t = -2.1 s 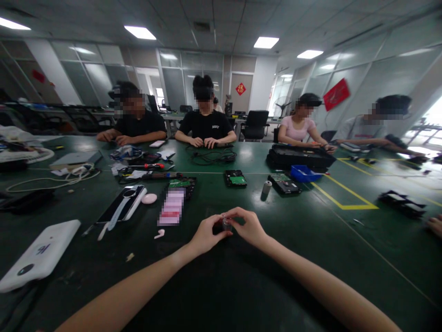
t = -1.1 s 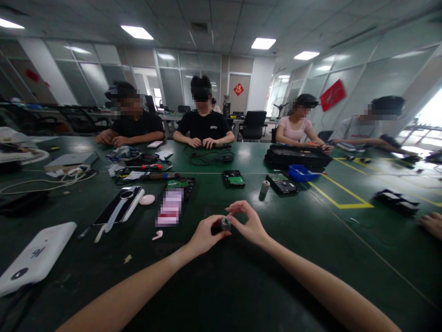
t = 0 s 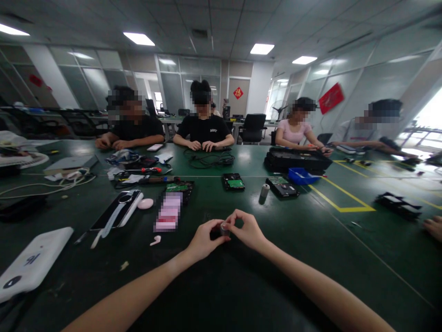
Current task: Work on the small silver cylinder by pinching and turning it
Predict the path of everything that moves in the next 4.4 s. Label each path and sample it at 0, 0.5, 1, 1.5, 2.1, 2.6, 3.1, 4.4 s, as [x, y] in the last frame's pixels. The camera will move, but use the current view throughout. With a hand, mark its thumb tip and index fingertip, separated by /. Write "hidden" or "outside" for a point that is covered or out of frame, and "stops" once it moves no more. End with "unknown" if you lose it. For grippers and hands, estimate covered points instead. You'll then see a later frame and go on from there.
right hand: [226, 224]/[232, 227] [229, 222]/[233, 225] [232, 220]/[234, 226] [257, 228]/[266, 231] [229, 223]/[240, 228] [227, 224]/[236, 228] [226, 222]/[237, 223] [226, 226]/[235, 229]

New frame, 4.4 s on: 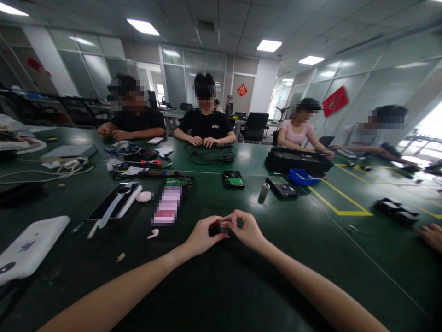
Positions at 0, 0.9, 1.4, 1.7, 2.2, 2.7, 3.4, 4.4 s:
left hand: [229, 237]/[229, 221] [229, 223]/[227, 212] [230, 222]/[226, 214] [232, 223]/[228, 212] [228, 224]/[232, 212] [203, 215]/[206, 206] [211, 214]/[212, 209] [227, 230]/[230, 214]
right hand: [226, 223]/[235, 227] [222, 236]/[221, 223] [222, 236]/[222, 225] stops

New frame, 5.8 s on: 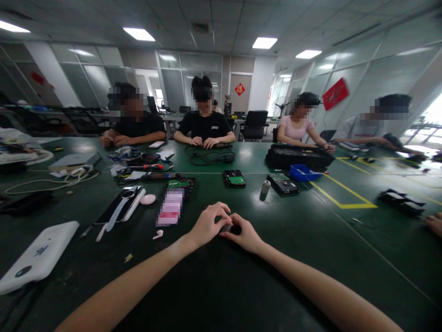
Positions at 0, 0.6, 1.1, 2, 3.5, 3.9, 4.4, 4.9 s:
left hand: [230, 221]/[230, 220] [198, 220]/[202, 211] [192, 223]/[200, 211] [226, 218]/[233, 215] [229, 234]/[226, 205] [230, 234]/[230, 220] stops
right hand: [223, 235]/[226, 226] [222, 236]/[224, 224] [222, 236]/[225, 224] [222, 236]/[225, 224] [225, 235]/[226, 221] [234, 224]/[229, 215] [225, 222]/[228, 219] [259, 220]/[268, 223]

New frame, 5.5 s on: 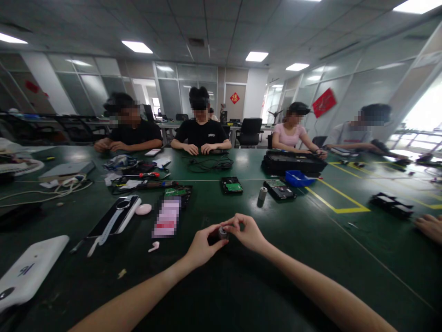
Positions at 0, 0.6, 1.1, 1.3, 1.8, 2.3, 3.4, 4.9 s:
right hand: [227, 226]/[239, 230] [226, 227]/[235, 226] [250, 216]/[261, 215] [256, 226]/[265, 221] [236, 221]/[249, 222] [224, 231]/[237, 232] [238, 216]/[249, 216] [228, 221]/[236, 219]

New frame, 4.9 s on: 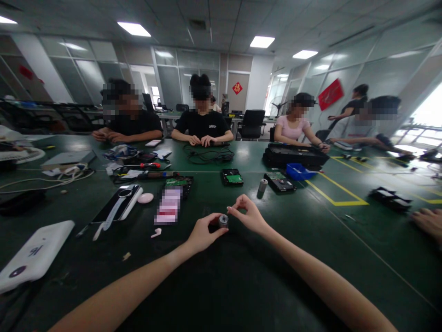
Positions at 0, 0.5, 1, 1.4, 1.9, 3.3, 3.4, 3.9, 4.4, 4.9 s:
right hand: [228, 210]/[236, 208] [224, 218]/[234, 220] [246, 207]/[256, 207] [252, 217]/[260, 214] [224, 217]/[236, 220] [258, 209]/[270, 207] [260, 213]/[270, 210] [226, 215]/[240, 216] [223, 217]/[238, 219] [224, 218]/[236, 218]

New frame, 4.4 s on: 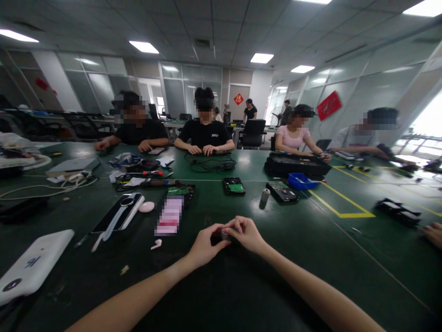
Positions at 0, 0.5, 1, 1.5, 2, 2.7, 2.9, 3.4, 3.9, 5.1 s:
right hand: [226, 229]/[241, 231] [227, 230]/[239, 231] [261, 223]/[271, 221] [235, 224]/[248, 225] [228, 226]/[238, 228] [245, 218]/[258, 217] [261, 224]/[272, 222] [233, 224]/[246, 225] [227, 230]/[238, 230] [250, 222]/[264, 223]

